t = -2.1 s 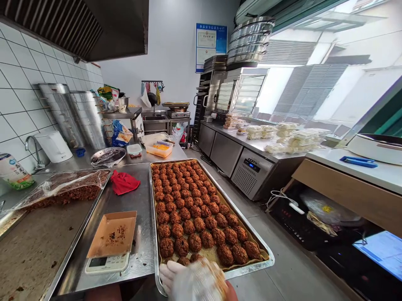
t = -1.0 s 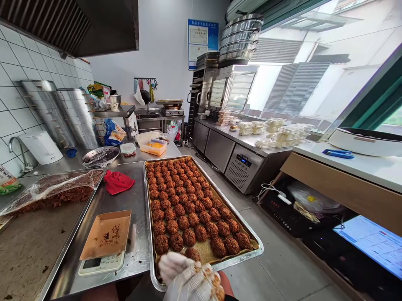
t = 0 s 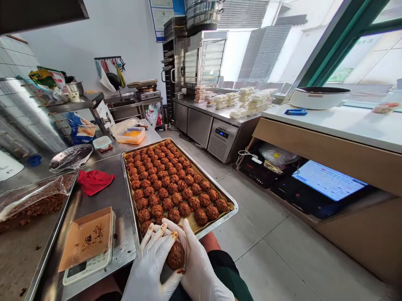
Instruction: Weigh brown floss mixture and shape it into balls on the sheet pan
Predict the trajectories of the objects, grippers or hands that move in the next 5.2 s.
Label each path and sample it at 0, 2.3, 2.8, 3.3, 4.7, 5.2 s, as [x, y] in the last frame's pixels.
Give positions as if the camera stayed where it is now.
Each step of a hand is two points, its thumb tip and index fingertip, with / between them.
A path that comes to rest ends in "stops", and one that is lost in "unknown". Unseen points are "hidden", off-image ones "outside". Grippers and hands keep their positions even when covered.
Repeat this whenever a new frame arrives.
brown floss ball: [175, 255] [190, 226] stops
brown floss ball: [201, 217] hidden hidden hidden [173, 253] [178, 253]

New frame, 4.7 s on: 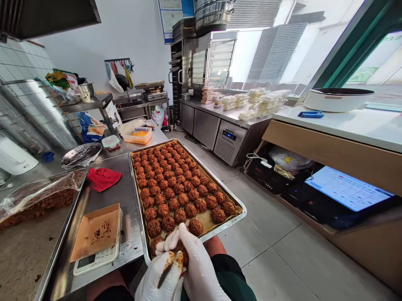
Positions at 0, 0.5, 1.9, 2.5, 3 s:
brown floss ball: [180, 253] [185, 253] hidden [210, 214] [211, 221]
left hand: [168, 269]/[176, 253] [174, 268]/[178, 257] [215, 261]/[221, 239] [208, 220]/[215, 207] [210, 228]/[216, 212]
right hand: [183, 222]/[172, 243] [187, 223]/[182, 239] [230, 239]/[227, 218] [225, 217]/[222, 215] [225, 221]/[222, 213]

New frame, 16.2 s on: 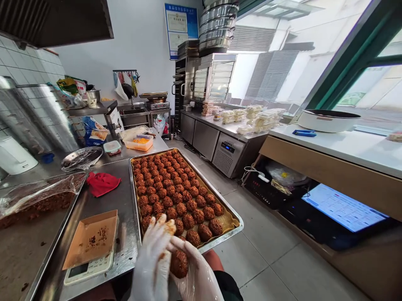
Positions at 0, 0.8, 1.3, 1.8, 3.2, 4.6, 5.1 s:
brown floss ball: [178, 263] [186, 258] [191, 262] [187, 259] [186, 266] hidden [227, 227]
left hand: [168, 256]/[172, 232] [174, 269]/[178, 257] [182, 278]/[185, 263] [173, 276]/[178, 263] unknown
right hand: [188, 243]/[186, 240] [190, 229]/[188, 233] [194, 231]/[192, 239] [191, 229]/[188, 236] [193, 236]/[187, 238] unknown

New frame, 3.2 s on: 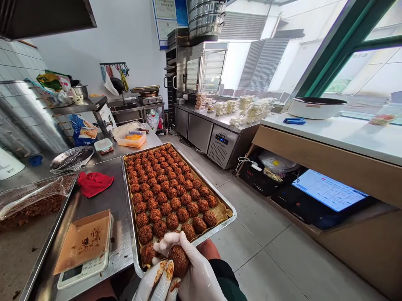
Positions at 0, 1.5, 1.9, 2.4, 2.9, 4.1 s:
brown floss ball: [178, 260] hidden [220, 217] [225, 215] [221, 212] [221, 212]

